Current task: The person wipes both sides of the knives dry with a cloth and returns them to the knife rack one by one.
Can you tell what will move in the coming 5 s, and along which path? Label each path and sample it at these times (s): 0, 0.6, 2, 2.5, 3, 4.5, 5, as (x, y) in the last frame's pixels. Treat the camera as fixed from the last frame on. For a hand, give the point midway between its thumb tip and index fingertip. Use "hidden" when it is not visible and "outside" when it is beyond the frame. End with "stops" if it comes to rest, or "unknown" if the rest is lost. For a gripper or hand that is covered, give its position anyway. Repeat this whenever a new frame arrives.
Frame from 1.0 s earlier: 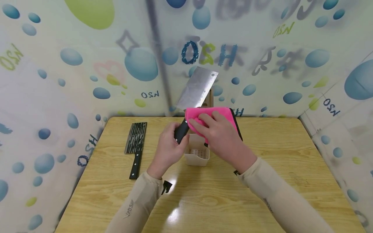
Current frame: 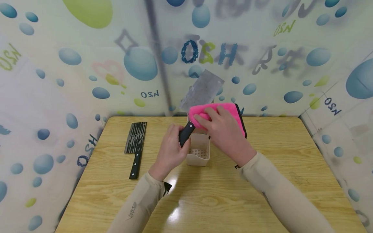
steel cleaver with black handle: (196, 100) (197, 101) (199, 125) (200, 126) (200, 128) (203, 113) (202, 113)
pink cloth with black trim: (219, 113) (219, 113) (223, 105) (221, 103) (220, 101) (237, 101) (234, 101)
right hand: (198, 122) (199, 122) (200, 114) (197, 114) (196, 116) (216, 108) (212, 105)

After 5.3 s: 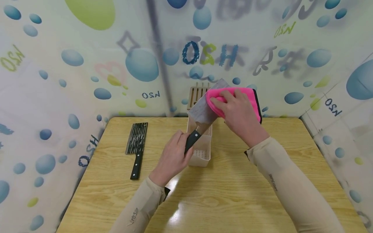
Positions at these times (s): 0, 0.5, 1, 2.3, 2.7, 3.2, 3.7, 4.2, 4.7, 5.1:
steel cleaver with black handle: (203, 113) (202, 114) (203, 113) (202, 112) (201, 111) (196, 110) (200, 110) (199, 110) (200, 109) (197, 107)
pink cloth with black trim: (235, 101) (236, 99) (239, 96) (237, 98) (232, 105) (224, 111) (228, 106) (233, 101) (228, 106) (222, 110)
right hand: (213, 105) (216, 102) (221, 96) (222, 98) (216, 105) (206, 114) (212, 108) (220, 101) (213, 107) (206, 113)

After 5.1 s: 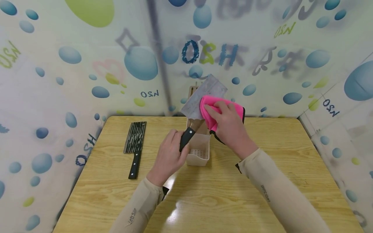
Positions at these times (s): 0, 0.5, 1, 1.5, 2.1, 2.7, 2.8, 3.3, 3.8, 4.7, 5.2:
pink cloth with black trim: (222, 110) (224, 109) (233, 99) (237, 95) (225, 106) (216, 114) (214, 116) (205, 125) (205, 127) (215, 117) (211, 122)
right hand: (205, 113) (208, 111) (216, 100) (219, 97) (207, 109) (198, 119) (197, 120) (189, 131) (189, 133) (200, 120) (196, 127)

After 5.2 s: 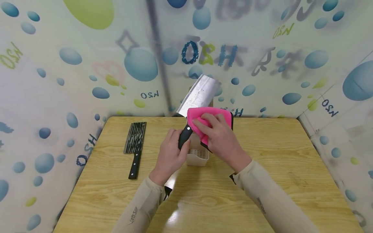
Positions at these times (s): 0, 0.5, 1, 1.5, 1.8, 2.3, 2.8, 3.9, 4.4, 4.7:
steel cleaver with black handle: (194, 103) (193, 102) (192, 108) (196, 110) (197, 109) (192, 115) (190, 119) (190, 120) (193, 118) (195, 117)
pink cloth with black trim: (210, 122) (210, 118) (214, 110) (222, 101) (221, 102) (213, 110) (209, 115) (208, 115) (209, 112) (212, 108)
right hand: (195, 127) (197, 121) (205, 110) (213, 99) (212, 101) (201, 109) (194, 118) (194, 120) (198, 115) (202, 110)

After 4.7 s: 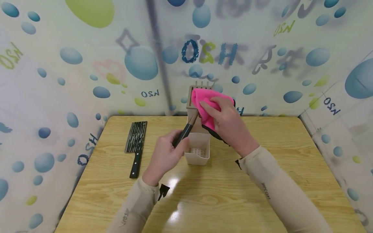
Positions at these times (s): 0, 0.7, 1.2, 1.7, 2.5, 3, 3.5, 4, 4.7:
steel cleaver with black handle: (195, 116) (190, 104) (186, 103) (181, 99) (179, 92) (179, 91) (178, 92) (179, 92) (181, 90)
pink cloth with black trim: (212, 106) (231, 124) (231, 138) (229, 142) (228, 146) stops
left hand: (185, 137) (176, 129) (170, 125) (163, 117) (155, 102) (155, 96) (150, 92) (152, 90) (159, 83)
right hand: (203, 109) (227, 120) (227, 134) (225, 137) (216, 110) (211, 105) (206, 112) (206, 125) (207, 126)

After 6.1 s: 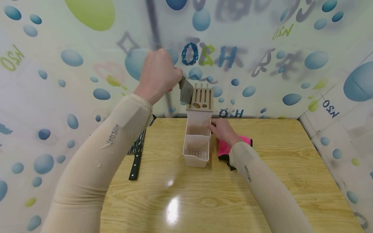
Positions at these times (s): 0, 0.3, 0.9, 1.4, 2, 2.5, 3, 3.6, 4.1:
steel cleaver with black handle: (185, 87) (185, 89) (187, 90) (190, 90) (191, 91) (191, 93) (190, 97) stops
left hand: (167, 75) (170, 75) (176, 74) (187, 70) (188, 72) (190, 75) (191, 79) (191, 82) (183, 81)
right hand: (205, 127) (205, 127) (206, 128) (205, 127) (205, 128) (205, 128) (205, 128) (205, 127) (208, 120)

